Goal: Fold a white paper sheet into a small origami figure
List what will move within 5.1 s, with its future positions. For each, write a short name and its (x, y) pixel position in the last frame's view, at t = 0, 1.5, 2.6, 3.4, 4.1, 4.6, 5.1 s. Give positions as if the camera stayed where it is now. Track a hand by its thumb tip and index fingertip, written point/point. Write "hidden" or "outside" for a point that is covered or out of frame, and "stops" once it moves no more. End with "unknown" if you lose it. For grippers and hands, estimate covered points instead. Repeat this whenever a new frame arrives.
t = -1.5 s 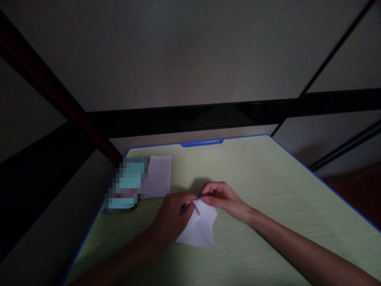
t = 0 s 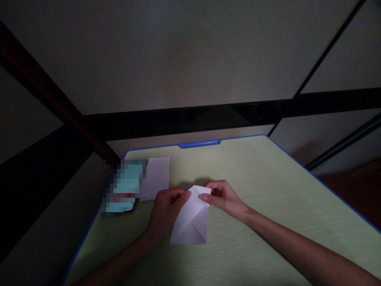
white creased origami paper: (192, 218) (201, 206) (205, 206) (204, 208) (202, 208) (201, 209) (202, 212)
left hand: (192, 193)/(189, 206) (199, 184)/(194, 198) (201, 187)/(203, 197) (202, 186)/(202, 198) (199, 185)/(199, 195) (204, 189)/(203, 194) (205, 188)/(203, 197)
right hand: (200, 198)/(204, 201) (206, 188)/(204, 181) (209, 191)/(205, 187) (206, 181)/(208, 186) (203, 186)/(204, 187) (203, 187)/(207, 189) (203, 182)/(208, 189)

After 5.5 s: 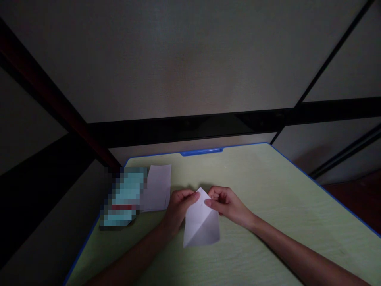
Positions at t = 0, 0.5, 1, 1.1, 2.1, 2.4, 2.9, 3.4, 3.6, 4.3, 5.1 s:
white creased origami paper: (201, 219) (207, 221) (208, 219) (208, 219) (209, 240) (204, 230) (210, 215) (215, 190) (213, 196) (209, 188) (210, 194)
left hand: (201, 195)/(197, 205) (204, 198)/(202, 206) (204, 199)/(202, 206) (205, 199)/(202, 207) (212, 214)/(199, 219) (205, 199)/(199, 212) (201, 196)/(194, 209) (201, 197)/(200, 202) (200, 194)/(199, 196) (210, 199)/(203, 197) (204, 195)/(202, 187)
right hand: (206, 201)/(212, 205) (208, 206)/(209, 202) (210, 198)/(210, 203) (209, 199)/(211, 205) (208, 203)/(216, 212) (208, 199)/(215, 208) (214, 189)/(225, 198) (221, 183)/(224, 176) (217, 187)/(220, 178) (211, 193)/(222, 167) (211, 194)/(212, 183)

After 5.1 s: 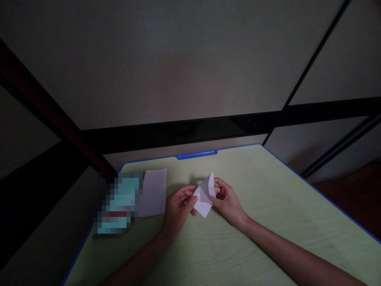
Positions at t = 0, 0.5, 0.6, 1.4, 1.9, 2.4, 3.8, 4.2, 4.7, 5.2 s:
white creased origami paper: (204, 196) (206, 194) (206, 194) (205, 197) (203, 200) (202, 198) (209, 198) (199, 204) (199, 209) (204, 207)
left hand: (198, 197)/(197, 190) (198, 195)/(197, 199) (198, 195)/(199, 201) (200, 201)/(200, 204) (199, 198)/(196, 210) (198, 195)/(195, 208) (194, 197)/(195, 202) (189, 195)/(188, 205) (193, 196)/(193, 202) (195, 198)/(195, 202)
right hand: (204, 196)/(206, 185) (207, 190)/(206, 203) (208, 189)/(207, 202) (206, 192)/(203, 204) (202, 198)/(202, 203) (199, 210)/(199, 201) (199, 206)/(201, 196) (209, 193)/(213, 197) (201, 205)/(202, 206) (203, 197)/(206, 206)

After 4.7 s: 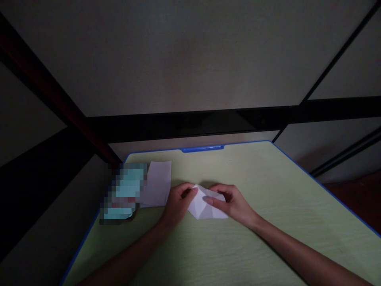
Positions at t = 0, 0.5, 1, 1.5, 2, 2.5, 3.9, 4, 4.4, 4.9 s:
right hand: (207, 200)/(209, 200) (210, 191)/(213, 201) (209, 194)/(215, 205) (209, 195)/(214, 206) (210, 192)/(216, 204) (211, 192)/(216, 205) (214, 207)/(200, 194) (213, 208)/(199, 195) (213, 185)/(210, 198) (206, 204)/(213, 205)

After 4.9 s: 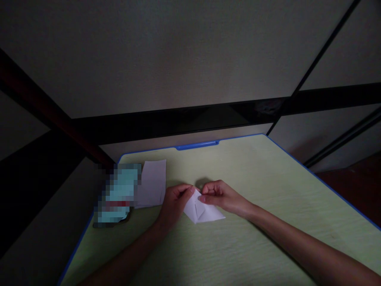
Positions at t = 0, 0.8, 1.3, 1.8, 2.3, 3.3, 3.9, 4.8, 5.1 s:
white creased origami paper: (201, 207) (202, 208) (203, 208) (202, 205) (196, 199) (203, 190) (203, 188) (205, 186) (205, 190)
left hand: (196, 189)/(198, 197) (199, 191)/(199, 197) (199, 190)/(200, 195) (197, 188)/(197, 194) (191, 184)/(192, 189) (194, 186)/(198, 192) (190, 182)/(194, 185) (196, 187)/(195, 178) (193, 185)/(199, 186)
right hand: (199, 201)/(207, 201) (199, 199)/(207, 201) (199, 200)/(208, 201) (201, 191)/(205, 198) (208, 204)/(193, 188) (210, 178)/(207, 191) (209, 182)/(211, 179) (202, 189)/(203, 192) (201, 192)/(203, 194)

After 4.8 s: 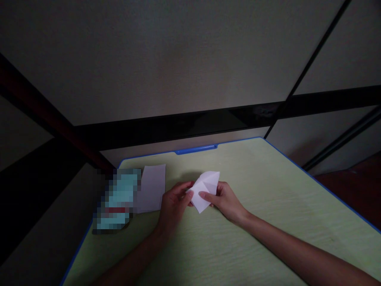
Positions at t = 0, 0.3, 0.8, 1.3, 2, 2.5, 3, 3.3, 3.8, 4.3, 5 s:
white creased origami paper: (204, 191) (203, 194) (202, 195) (204, 197) (205, 201) (205, 199) (203, 197) (202, 197) (202, 198) (201, 199) (206, 203)
left hand: (195, 192)/(193, 183) (192, 190)/(197, 191) (195, 191)/(197, 199) (197, 194)/(197, 202) (198, 196)/(200, 205) (195, 193)/(193, 190) (195, 192)/(193, 193) (194, 191)/(192, 194) (195, 192)/(198, 195) (195, 193)/(196, 200) (198, 196)/(201, 203)
right hand: (200, 194)/(202, 197) (199, 196)/(201, 198) (200, 195)/(203, 200) (205, 190)/(201, 198) (200, 192)/(202, 196) (201, 189)/(202, 193) (200, 192)/(198, 192) (198, 201)/(197, 191) (197, 202)/(198, 191) (196, 201)/(196, 193) (201, 194)/(202, 188)

